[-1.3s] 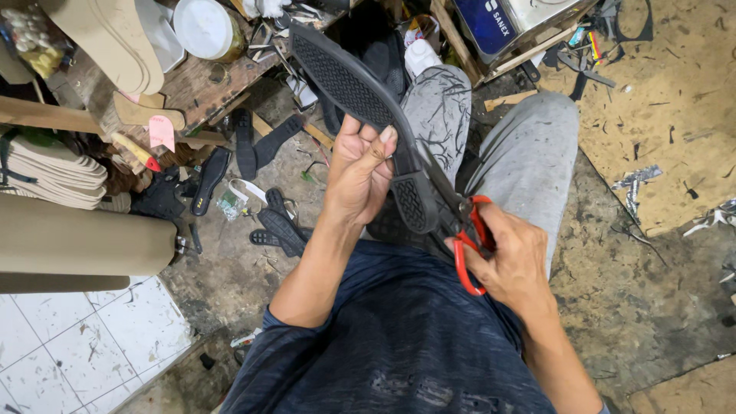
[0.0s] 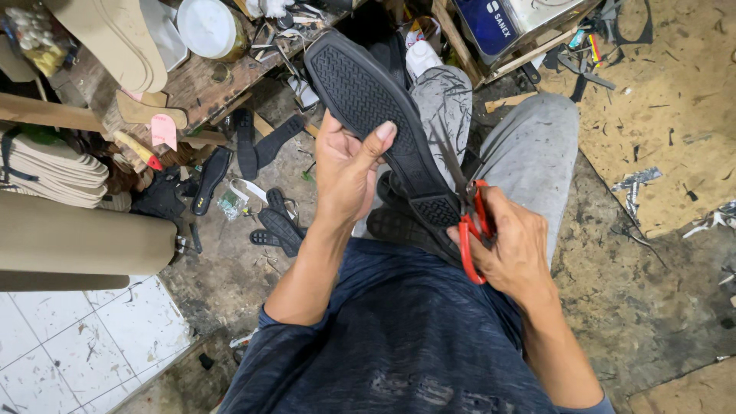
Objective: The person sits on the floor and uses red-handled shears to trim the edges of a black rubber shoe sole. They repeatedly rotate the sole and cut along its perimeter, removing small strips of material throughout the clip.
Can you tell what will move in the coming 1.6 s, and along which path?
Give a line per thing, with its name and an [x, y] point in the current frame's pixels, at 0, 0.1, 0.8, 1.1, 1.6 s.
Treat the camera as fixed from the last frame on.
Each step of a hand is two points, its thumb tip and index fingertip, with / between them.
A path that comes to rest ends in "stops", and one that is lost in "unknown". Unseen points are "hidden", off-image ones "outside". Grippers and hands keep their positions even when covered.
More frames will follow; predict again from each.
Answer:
left hand: [386, 131]/[366, 92] [390, 132]/[370, 93] [402, 148]/[377, 98] [395, 148]/[367, 93] [391, 147]/[354, 99]
right hand: [452, 230]/[479, 204] [449, 229]/[478, 200] [445, 228]/[475, 220] [456, 237]/[467, 225] [455, 239]/[470, 214]

